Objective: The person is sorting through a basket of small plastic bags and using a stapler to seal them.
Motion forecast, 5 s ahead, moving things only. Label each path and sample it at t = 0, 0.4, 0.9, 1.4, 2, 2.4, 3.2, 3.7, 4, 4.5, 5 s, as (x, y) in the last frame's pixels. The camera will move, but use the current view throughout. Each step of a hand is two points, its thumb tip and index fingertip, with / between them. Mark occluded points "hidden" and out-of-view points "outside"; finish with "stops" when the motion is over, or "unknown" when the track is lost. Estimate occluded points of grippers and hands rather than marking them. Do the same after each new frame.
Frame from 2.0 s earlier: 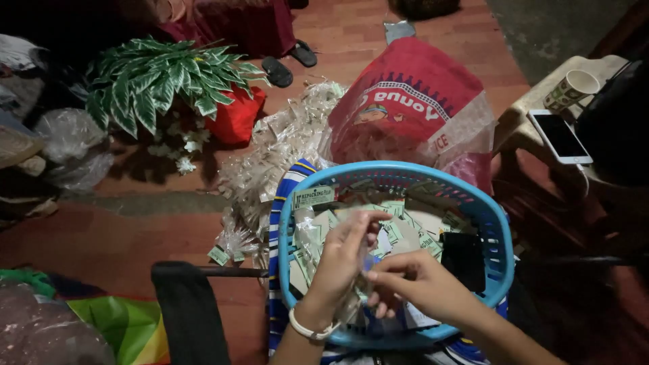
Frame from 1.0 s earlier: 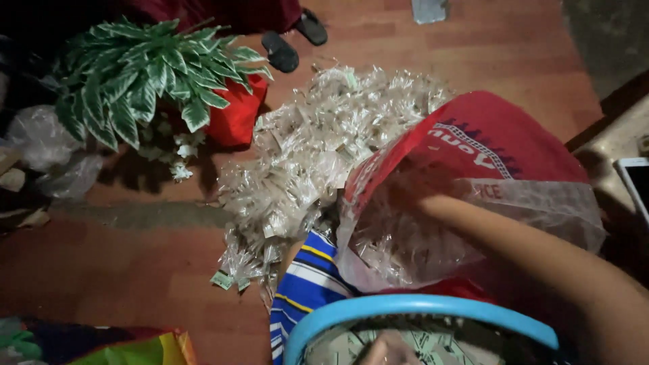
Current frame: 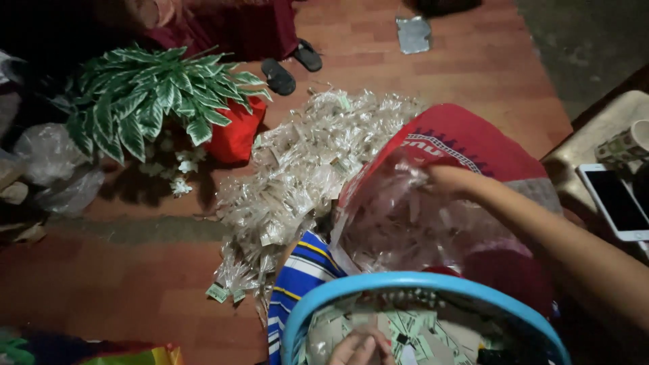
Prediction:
red rice sack: (446, 198) (402, 142) stops
bundle of small clear plastic bags: (365, 330) (337, 326) (299, 285) (308, 283) (293, 291) (347, 293) (404, 283) (416, 312) (415, 312) (377, 290) (376, 290)
handful of loose clear plastic bags: (401, 203) (445, 154) (463, 204) (388, 246) (411, 259) stops
left hand: (370, 333)/(381, 347) (338, 298)/(350, 304) (299, 263)/(315, 268) (310, 259)/(326, 263) (289, 270)/(312, 270) (349, 271)/(368, 265) (401, 277)/(418, 286) (409, 284)/(426, 271) (413, 280)/(428, 283) (368, 262)/(388, 275) (374, 264)/(390, 278)
right hand: (416, 187)/(413, 188) (433, 163)/(407, 140) (502, 204)/(479, 183) (407, 251)/(400, 213) (477, 272)/(467, 229) outside/(377, 334) outside (412, 272)/(422, 236) (411, 261)/(432, 241) (508, 257)/(518, 246) (445, 256)/(449, 246)

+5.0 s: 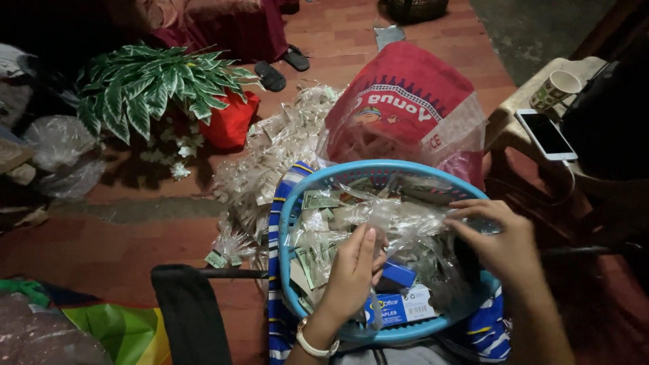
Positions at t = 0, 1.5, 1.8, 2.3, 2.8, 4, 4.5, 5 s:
bundle of small clear plastic bags: (375, 259) (409, 278) (409, 277) (353, 273) (342, 284) (401, 281) (313, 268) (249, 284)
left hand: (374, 233)/(390, 247) (394, 241)/(392, 228) (396, 246)/(415, 253) (348, 233)/(363, 249) (326, 233)/(334, 252) (396, 249)/(419, 240) (298, 239)/(318, 235) (224, 256)/(241, 246)
right hand: (445, 226)/(448, 217) (409, 228)/(428, 210) (411, 229)/(430, 211) (434, 234)/(434, 228) (448, 223)/(452, 218) (407, 232)/(434, 206) (328, 213)/(322, 220) (329, 210)/(331, 202)

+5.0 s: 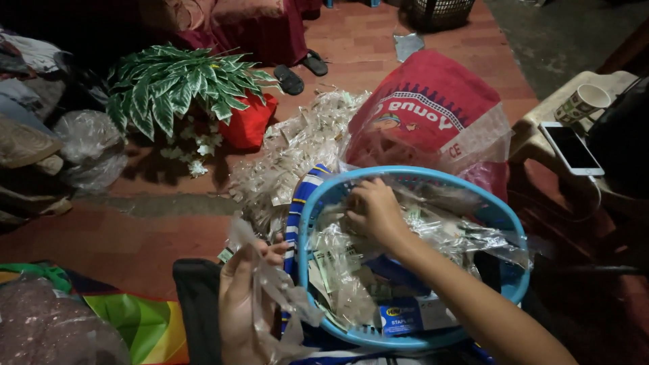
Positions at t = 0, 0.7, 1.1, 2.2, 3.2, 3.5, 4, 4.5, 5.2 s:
blue stapler: (396, 274) (396, 274) (396, 274) (396, 274) (458, 214) (459, 223) (449, 229) (435, 224) (356, 275)
bundle of small clear plastic bags: (269, 284) (371, 274) (381, 291) (372, 286) (370, 282) (400, 269) (404, 278) (393, 283) (313, 280)
green printed label card: hidden hidden (390, 229) (378, 225) (367, 232) (374, 239) (385, 252) (375, 257) (290, 235)
left hand: (246, 254)/(262, 246) (370, 232)/(384, 231) (385, 252)/(386, 231) (375, 238)/(361, 264) (361, 245)/(363, 243) (395, 257)/(396, 251) (400, 250)/(398, 240) (393, 261)/(389, 263) (289, 244)/(292, 255)
right hand: (347, 216)/(349, 208) (396, 279)/(409, 270) (392, 235)/(408, 234) (380, 231)/(398, 197) (459, 201)/(467, 185) (479, 197)/(456, 198) (470, 207)/(435, 215) (463, 190)/(431, 203) (343, 291)/(356, 267)

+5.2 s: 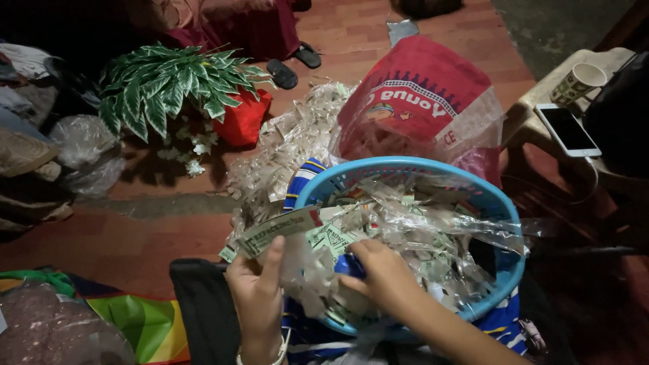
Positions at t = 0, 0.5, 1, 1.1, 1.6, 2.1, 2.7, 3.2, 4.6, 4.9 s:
blue stapler: (350, 267) (381, 289) (381, 289) (381, 289) (381, 289) (381, 289) (381, 289) (381, 289) (381, 289) hidden
bundle of small clear plastic bags: (304, 274) (345, 270) (340, 252) stops
handful of loose clear plastic bags: (426, 235) (426, 235) (426, 244) (430, 246) (424, 243) (418, 249) (410, 242) (392, 251) (419, 259) (427, 267)
green printed label card: (279, 230) (338, 208) (359, 205) stops
left hand: (280, 240)/(284, 250) (337, 220)/(332, 203) (434, 268)/(408, 195) (452, 279)/(444, 202) (431, 242)/(442, 252) (434, 248)/(443, 238) (408, 239)/(404, 221) (374, 210)/(389, 219) (420, 220)/(425, 223) (423, 228)/(434, 227)
right hand: (339, 283)/(351, 259) (453, 250)/(456, 206) (464, 236)/(447, 234) (451, 255)/(436, 251) (497, 225)/(504, 151) (427, 256)/(413, 206) (489, 201)/(493, 194) (429, 286)/(436, 268) (428, 238)/(435, 231) (435, 213)/(440, 209)

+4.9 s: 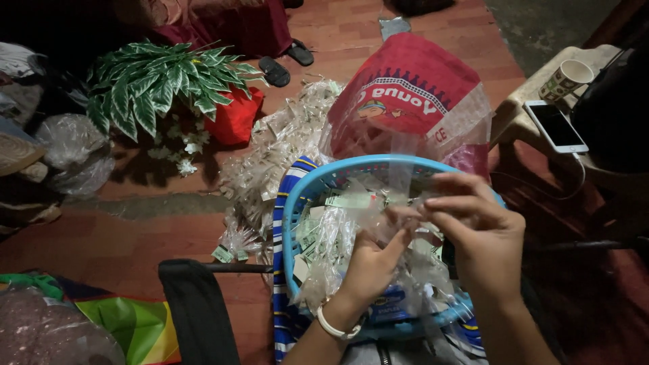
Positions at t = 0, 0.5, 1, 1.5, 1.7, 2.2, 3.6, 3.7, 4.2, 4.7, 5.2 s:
bundle of small clear plastic bags: (329, 248) (329, 248) (329, 248) (329, 248) (329, 248) (329, 248) hidden hidden (365, 236) (424, 259) (369, 302)
green printed label card: (350, 201) (350, 201) (350, 201) (350, 201) (350, 201) (350, 201) (350, 201) (350, 201) (351, 192) (356, 211) (366, 252)
bundle of small clear plastic bags: (400, 198) (410, 208) (430, 228) (421, 256) (417, 268) (429, 257) (358, 239) (342, 239) (328, 239) (326, 247) (403, 248)
left hand: (414, 224)/(425, 222) (411, 224)/(430, 225) (418, 245)/(436, 246) (392, 217)/(418, 212) (406, 245)/(423, 228) (408, 244)/(444, 241) (357, 210)/(361, 197) (341, 196)/(346, 189) (323, 192)/(327, 188) (322, 198)/(333, 193) (401, 236)/(394, 205)
right hand: (426, 208)/(430, 204) (434, 210)/(444, 200) (452, 187)/(461, 173) (575, 334)/(563, 345) (417, 266)/(417, 250) (437, 222)/(443, 185) (376, 185)/(373, 157) (371, 178)/(370, 167) (364, 203)/(372, 196) (534, 280)/(522, 257) (403, 247)/(422, 240)

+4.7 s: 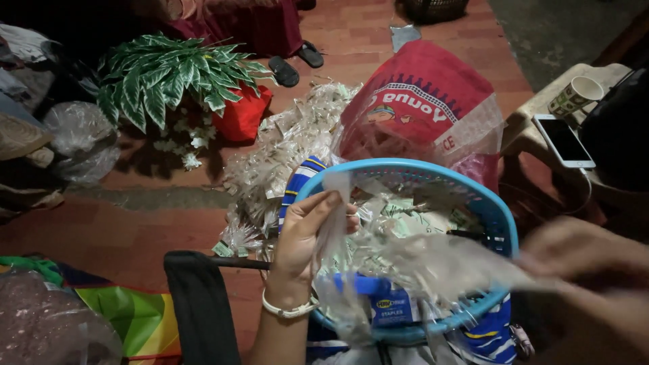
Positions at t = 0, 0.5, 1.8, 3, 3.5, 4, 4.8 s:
blue stapler: (363, 285) (363, 285) hidden (458, 202) (437, 245) (438, 227) (482, 250)
bundle of small clear plastic bags: (436, 266) (379, 305) (379, 265) (396, 264) (355, 267) (384, 275) (391, 285)
green printed label card: (371, 213) (390, 254) (352, 222) (364, 243) (330, 233) (388, 249) (407, 264)
bundle of small clear plastic bags: (335, 248) (413, 254) (378, 265) (396, 264) (355, 267) (384, 275) (391, 285)
left hand: (333, 200)/(344, 195) (411, 242)/(405, 211) (360, 237)/(332, 224) (384, 241)/(389, 247) (344, 241)/(344, 244) (387, 263)/(389, 262) (391, 272)/(398, 264)
right hand: (542, 293)/(531, 269) (414, 252)/(434, 247) (374, 227)/(395, 186) (466, 176)/(459, 176) (452, 207)/(412, 226) (485, 185)/(434, 209) (554, 222)/(482, 233)

